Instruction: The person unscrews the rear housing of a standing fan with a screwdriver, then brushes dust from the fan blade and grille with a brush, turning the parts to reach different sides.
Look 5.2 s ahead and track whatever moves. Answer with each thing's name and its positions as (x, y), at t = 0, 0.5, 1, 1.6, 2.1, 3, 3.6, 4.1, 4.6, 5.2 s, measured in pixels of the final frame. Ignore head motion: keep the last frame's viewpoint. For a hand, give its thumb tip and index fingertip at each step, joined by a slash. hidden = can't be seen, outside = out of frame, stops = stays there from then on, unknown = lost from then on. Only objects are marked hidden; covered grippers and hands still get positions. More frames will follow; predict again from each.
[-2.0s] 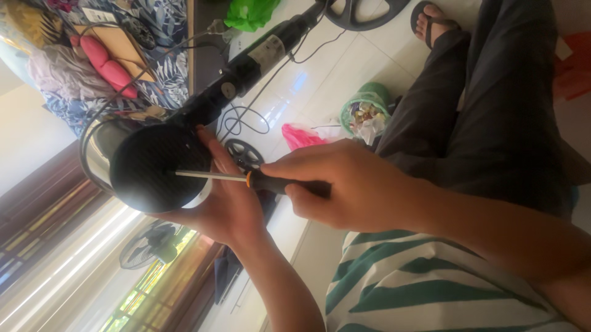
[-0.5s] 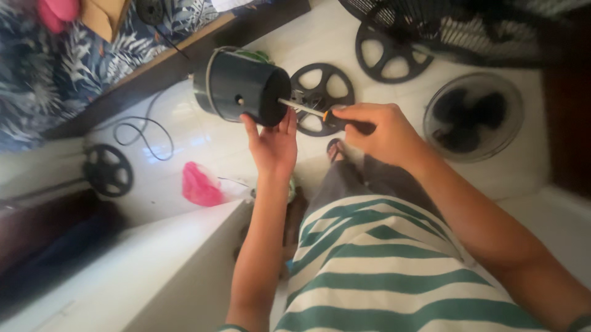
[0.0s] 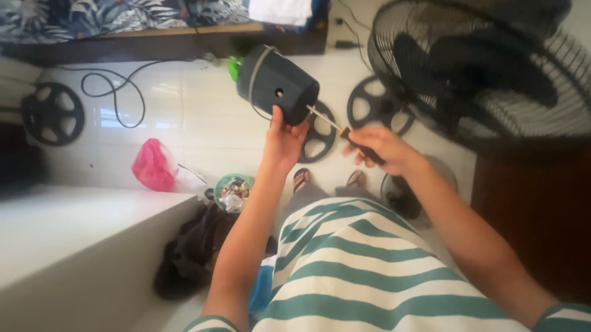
black and orange screwdriver: (347, 134) (346, 133) (348, 125) (357, 142) (358, 139) (360, 136) (362, 129) stops
dark fan motor housing: (278, 84) (273, 83) (282, 74) (294, 91) (295, 89) (301, 88) stops
left hand: (275, 109)/(294, 107) (268, 102)/(257, 107) (292, 37)/(276, 34) (300, 58)/(294, 57) (299, 57)/(294, 55) (304, 54)/(299, 53) (306, 51)/(299, 44) (302, 51)/(300, 49) stops
right hand: (354, 137)/(345, 139) (350, 131)/(340, 139) (354, 121)/(343, 130) (359, 140)/(352, 146) (354, 141)/(358, 151) (373, 148)/(359, 138) (369, 151)/(370, 127) (371, 150)/(365, 129) (370, 154)/(372, 136) (373, 154)/(378, 131)

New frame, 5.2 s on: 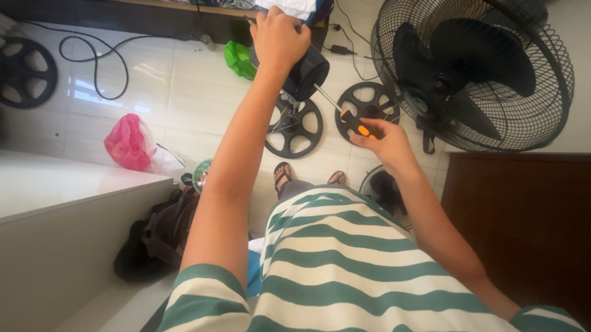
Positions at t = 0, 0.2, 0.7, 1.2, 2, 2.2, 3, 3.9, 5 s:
black and orange screwdriver: (346, 116) (346, 116) (347, 116) (348, 113) (350, 112) (351, 109) (349, 116) (376, 116) (331, 76)
left hand: (302, 28)/(297, 27) (303, 28)/(299, 25) (302, 27)/(298, 26) (309, 24)/(296, 27) (309, 24)/(296, 27) (308, 24)/(296, 28) (309, 26)/(300, 28) (304, 17)/(293, 14) (291, 13)/(287, 17)
right hand: (351, 138)/(359, 119) (351, 139)/(362, 125) (361, 133)/(359, 121) (363, 130)/(363, 115) (365, 127)/(367, 111) (362, 125)/(366, 108) (352, 139)/(360, 119) (364, 130)/(368, 119) (310, 70)/(321, 73)

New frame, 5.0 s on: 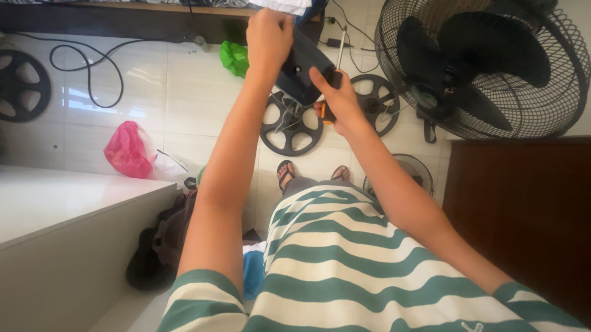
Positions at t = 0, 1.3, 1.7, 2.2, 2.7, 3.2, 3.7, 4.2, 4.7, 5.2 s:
black and orange screwdriver: (336, 77) (360, 120) (348, 114) (349, 107) (357, 110) (353, 109) (348, 111) (347, 109) (345, 110) (345, 105)
dark fan motor housing: (295, 64) (293, 62) (290, 57) (290, 53) (294, 54) (292, 54) (289, 52) (289, 50) (287, 51) (292, 54)
left hand: (291, 16)/(287, 20) (279, 87)/(269, 99) (284, 70)/(307, 71) (282, 61)/(289, 63) (291, 60)/(299, 63) (288, 64)/(297, 66) (285, 63)/(294, 66) (287, 59)/(294, 62) (281, 61)/(295, 65) (330, 95)/(338, 96)
right hand: (315, 74)/(325, 75) (363, 136)/(355, 115) (351, 124)/(340, 105) (353, 121)/(341, 102) (364, 112)/(348, 103) (354, 122)/(343, 102) (355, 112)/(339, 104) (345, 118)/(340, 96) (341, 119)/(337, 97) (350, 112)/(343, 97)

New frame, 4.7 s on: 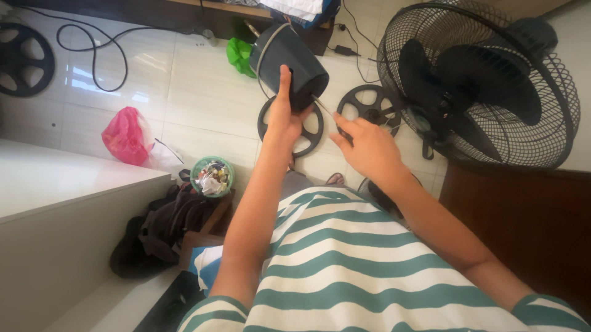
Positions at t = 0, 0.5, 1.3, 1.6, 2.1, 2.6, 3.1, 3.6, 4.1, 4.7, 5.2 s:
black and orange screwdriver: (341, 128) (341, 122) (341, 138) (350, 133) (357, 125) (353, 125) (352, 127) (349, 130) (353, 121) (355, 124) (358, 124)
dark fan motor housing: (289, 64) (293, 67) (293, 67) (293, 67) (298, 68) (297, 64) (302, 62) (304, 67) stops
left hand: (282, 72)/(296, 76) (328, 110)/(337, 111) (329, 115)/(339, 114) (333, 112)/(340, 108) (284, 88)/(308, 90) (286, 76)/(301, 76) (295, 61)/(284, 43) (330, 56)/(317, 64) stops
right hand: (336, 136)/(334, 115) (345, 131)/(340, 115) (366, 157)/(349, 156) (369, 154)/(359, 145) (373, 148)/(368, 130) (363, 150)/(362, 124) (361, 143)/(353, 127) (366, 139)/(355, 129) (359, 136)/(357, 119) (359, 137)/(360, 126) (361, 132)/(364, 120)

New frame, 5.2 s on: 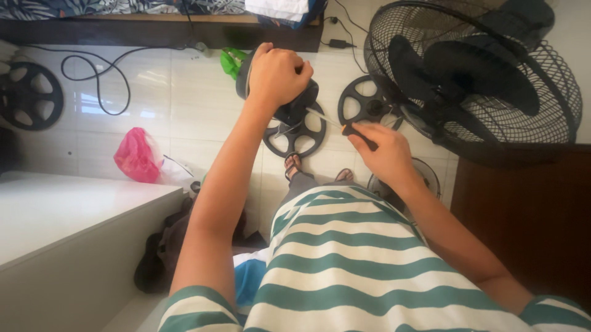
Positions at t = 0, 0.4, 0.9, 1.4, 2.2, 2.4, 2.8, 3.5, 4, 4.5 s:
left hand: (307, 61)/(298, 72) (308, 62)/(299, 72) (311, 63)/(302, 72) (313, 63)/(303, 72) (314, 62)/(305, 71) (313, 62)/(304, 72) (310, 62)/(302, 70) (307, 61)/(299, 72) (312, 62)/(302, 72) (302, 104)/(300, 122)
right hand: (351, 139)/(353, 125) (349, 143)/(356, 126) (353, 145)/(357, 127) (351, 152)/(353, 136) (353, 148)/(358, 131) (352, 147)/(357, 129) (350, 136)/(347, 141) (365, 130)/(353, 125) (351, 146)/(347, 130) (352, 144)/(344, 130)

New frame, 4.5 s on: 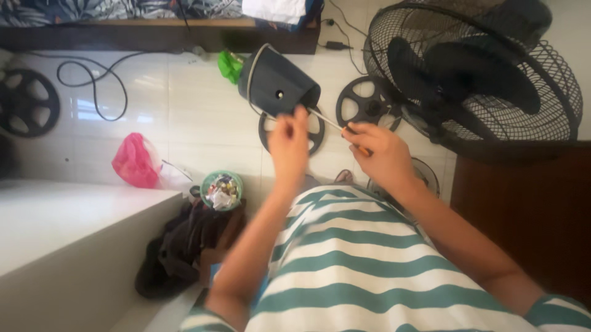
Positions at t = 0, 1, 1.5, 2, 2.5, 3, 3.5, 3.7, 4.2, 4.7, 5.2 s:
black and orange screwdriver: (346, 132) (348, 132) (347, 134) (347, 131) (348, 131) (346, 135) (347, 133) (346, 134) (349, 138) (352, 142) (371, 141)
left hand: (302, 108)/(300, 126) (321, 116)/(327, 114) (323, 118)/(325, 111) (323, 112)/(327, 109) (322, 112)/(325, 110) (323, 116)/(324, 110) (325, 113)/(325, 113) (324, 113)/(326, 114) (323, 118)/(329, 114) (328, 123)/(333, 118) (290, 100)/(292, 100)
right hand: (352, 147)/(344, 133) (371, 148)/(365, 141) (373, 148)/(369, 132) (366, 150)/(368, 132) (366, 151)/(368, 136) (385, 140)/(369, 139) (362, 162)/(368, 140) (366, 155)/(366, 138) (377, 146)/(365, 144) (378, 153)/(368, 147) (376, 165)/(367, 147)

